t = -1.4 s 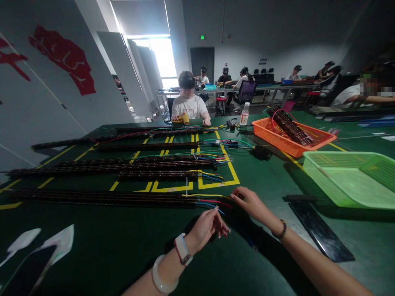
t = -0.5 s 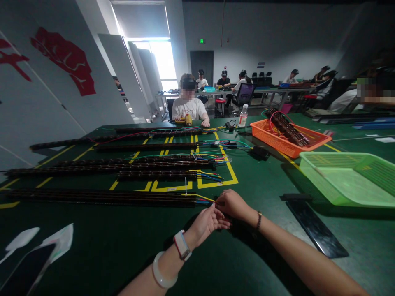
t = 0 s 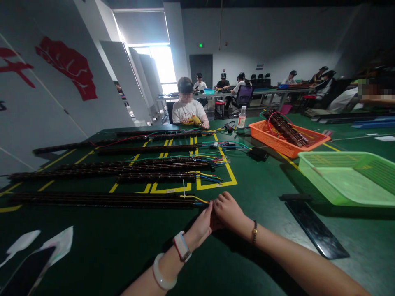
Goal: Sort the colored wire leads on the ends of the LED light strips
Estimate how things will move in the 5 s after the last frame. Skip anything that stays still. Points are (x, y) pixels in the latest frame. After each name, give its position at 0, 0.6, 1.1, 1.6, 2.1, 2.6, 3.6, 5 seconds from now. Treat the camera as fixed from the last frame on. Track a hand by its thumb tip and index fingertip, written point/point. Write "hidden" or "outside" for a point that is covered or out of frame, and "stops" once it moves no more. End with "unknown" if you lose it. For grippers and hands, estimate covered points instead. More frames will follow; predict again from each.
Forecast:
right hand: (215, 208)/(215, 208) (220, 210)/(216, 206) (223, 218)/(225, 213) (223, 211)/(225, 212) (224, 191)/(231, 193) (222, 192)/(227, 192) (224, 211)/(230, 212) (223, 220)/(225, 222)

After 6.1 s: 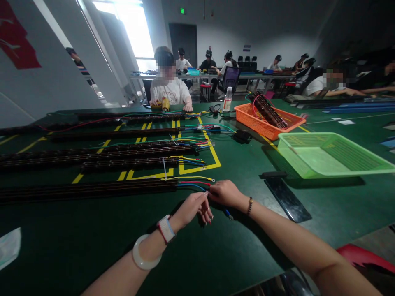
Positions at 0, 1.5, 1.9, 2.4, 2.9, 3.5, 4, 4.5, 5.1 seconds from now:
straight dark LED strip bundle with yellow, red and blue leads: (83, 191) (72, 194) (74, 193) (75, 192) (76, 191) (78, 190) (77, 192) (78, 191) (81, 190)
left hand: (210, 193)/(209, 206) (209, 194)/(209, 206) (209, 194)/(209, 206) (197, 182)/(210, 199) (194, 183)/(200, 184) (194, 181)/(209, 186) (195, 184)/(197, 185) (197, 184)/(203, 185) (197, 184)/(201, 184)
right hand: (208, 194)/(213, 195) (194, 182)/(196, 183) (193, 190)/(201, 190) (196, 185)/(198, 188) (196, 190)/(194, 188) (198, 186)/(199, 189) (198, 193)/(194, 190) (207, 186)/(210, 187) (209, 195)/(207, 192)

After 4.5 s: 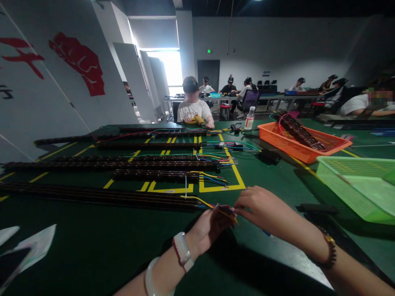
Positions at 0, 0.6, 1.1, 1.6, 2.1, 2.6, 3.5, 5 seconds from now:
left hand: (220, 205)/(227, 208) (220, 205)/(225, 206) (220, 206)/(223, 210) (223, 207)/(226, 211) (223, 207)/(228, 211) (223, 205)/(228, 210) (223, 206)/(228, 213) (226, 208)/(233, 225)
right hand: (235, 211)/(237, 212) (234, 222)/(232, 218) (231, 226)/(229, 224) (236, 196)/(240, 196) (232, 193)/(232, 193) (240, 208)/(238, 206) (234, 208)/(239, 211) (240, 218)/(246, 231)

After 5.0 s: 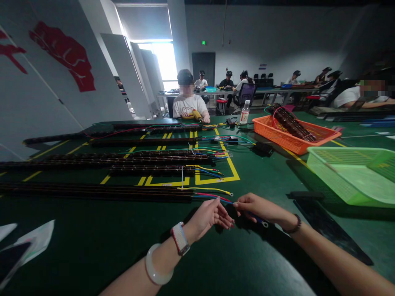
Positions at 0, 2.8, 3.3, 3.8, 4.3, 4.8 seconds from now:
straight dark LED strip bundle with yellow, red and blue leads: (107, 192) (92, 201) (92, 201) (92, 201) (90, 205) (95, 200)
left hand: (220, 197)/(226, 212) (231, 212)/(229, 223) (232, 212)/(230, 223) (232, 212)/(229, 222) (233, 213)/(231, 224) (235, 223)/(222, 243)

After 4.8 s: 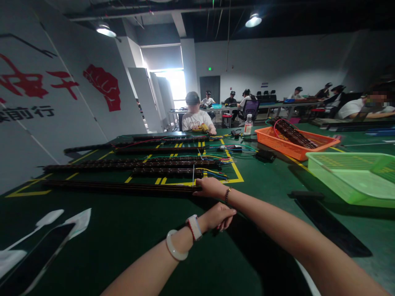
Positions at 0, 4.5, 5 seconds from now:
straight dark LED strip bundle with yellow, red and blue leads: (128, 188) (130, 180) (130, 180)
dark LED strip bundle with long green wire: hidden (130, 129) (102, 140)
left hand: (237, 211)/(227, 227) (140, 113)/(154, 111) (136, 120)/(153, 115)
right hand: (194, 195)/(198, 186) (205, 117)/(210, 133) (226, 133)/(233, 149)

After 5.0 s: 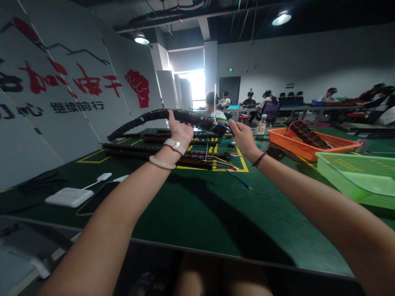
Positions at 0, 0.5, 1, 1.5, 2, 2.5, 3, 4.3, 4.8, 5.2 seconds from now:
dark LED strip bundle with long green wire: (157, 114) (156, 157) (157, 170) (155, 172) (159, 166) (158, 166) (155, 167) (152, 169) (151, 166) (150, 165)
left hand: (169, 109)/(180, 107) (173, 153)/(180, 150) (184, 191)/(187, 188) (235, 203)/(241, 209) (241, 195)/(246, 197) (237, 195)/(240, 195) (237, 195)/(243, 197) (240, 197)/(245, 196) (240, 199)/(241, 193) (239, 198)/(240, 193)
right hand: (231, 121)/(236, 135) (228, 159)/(234, 170) (226, 177)/(232, 187) (231, 187)/(232, 194) (228, 186)/(232, 191) (230, 184)/(232, 189) (231, 186)/(233, 192) (231, 191)/(236, 195) (230, 191)/(232, 192) (229, 189)/(233, 193)

